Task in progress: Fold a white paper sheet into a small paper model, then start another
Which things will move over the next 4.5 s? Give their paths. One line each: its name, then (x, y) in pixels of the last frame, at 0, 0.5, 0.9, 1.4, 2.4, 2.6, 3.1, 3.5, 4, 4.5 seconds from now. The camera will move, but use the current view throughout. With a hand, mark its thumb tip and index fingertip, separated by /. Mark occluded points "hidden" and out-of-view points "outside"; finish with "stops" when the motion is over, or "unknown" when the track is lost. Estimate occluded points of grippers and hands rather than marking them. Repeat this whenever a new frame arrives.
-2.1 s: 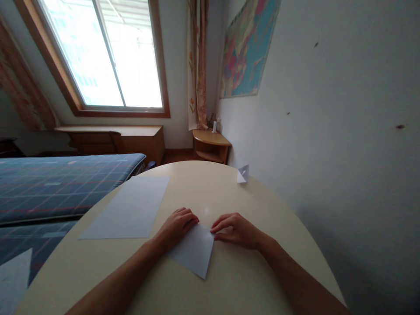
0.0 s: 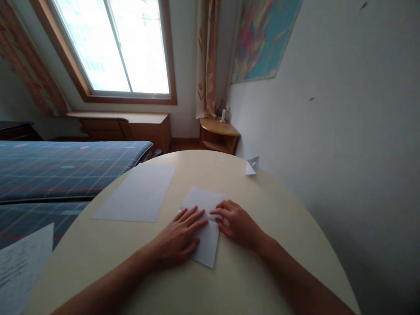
folded white paper sheet: (203, 220) (198, 211) (199, 209) (200, 210) (200, 206) (200, 205) stops
left hand: (195, 241)/(211, 221) (194, 258)/(207, 230) (196, 253)/(205, 227) (197, 251)/(205, 228) (194, 223)/(194, 229) (194, 215)/(188, 225) (189, 209)/(191, 202) (188, 211)/(195, 208) (192, 213)/(196, 208) (199, 225)/(194, 206)
right hand: (218, 220)/(209, 215) (209, 238)/(205, 213) (212, 243)/(205, 215) (210, 241)/(203, 218) (214, 225)/(214, 226) (214, 220)/(215, 222) (214, 218)/(205, 205) (213, 219)/(201, 211) stops

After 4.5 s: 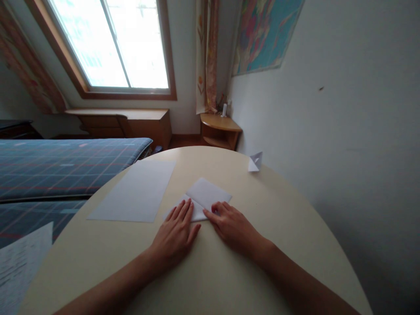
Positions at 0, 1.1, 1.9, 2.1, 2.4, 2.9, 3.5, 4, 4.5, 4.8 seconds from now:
folded white paper sheet: (201, 201) (202, 203) (202, 202) (202, 202) (202, 202) (202, 201) (200, 201) (215, 204) (222, 204) (225, 205)
left hand: (198, 225)/(194, 205) (203, 231)/(200, 207) stops
right hand: (212, 220)/(202, 211) (204, 238)/(208, 214) (207, 242)/(215, 216) (206, 242)/(215, 215) (205, 241)/(217, 216) (202, 241)/(199, 215) (199, 242)/(199, 215) (202, 233)/(204, 213) (209, 230)/(205, 212) (210, 227)/(203, 209)

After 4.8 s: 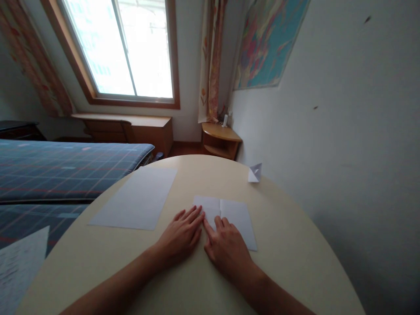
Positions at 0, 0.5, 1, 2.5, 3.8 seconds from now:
left hand: (199, 228)/(207, 214) (199, 225)/(205, 211) (198, 224)/(205, 212) (199, 223)/(206, 212) (192, 216)/(194, 203)
right hand: (210, 237)/(204, 218) (214, 244)/(207, 227) (218, 251)/(210, 235) (206, 236)/(201, 221) (209, 238)/(205, 228)

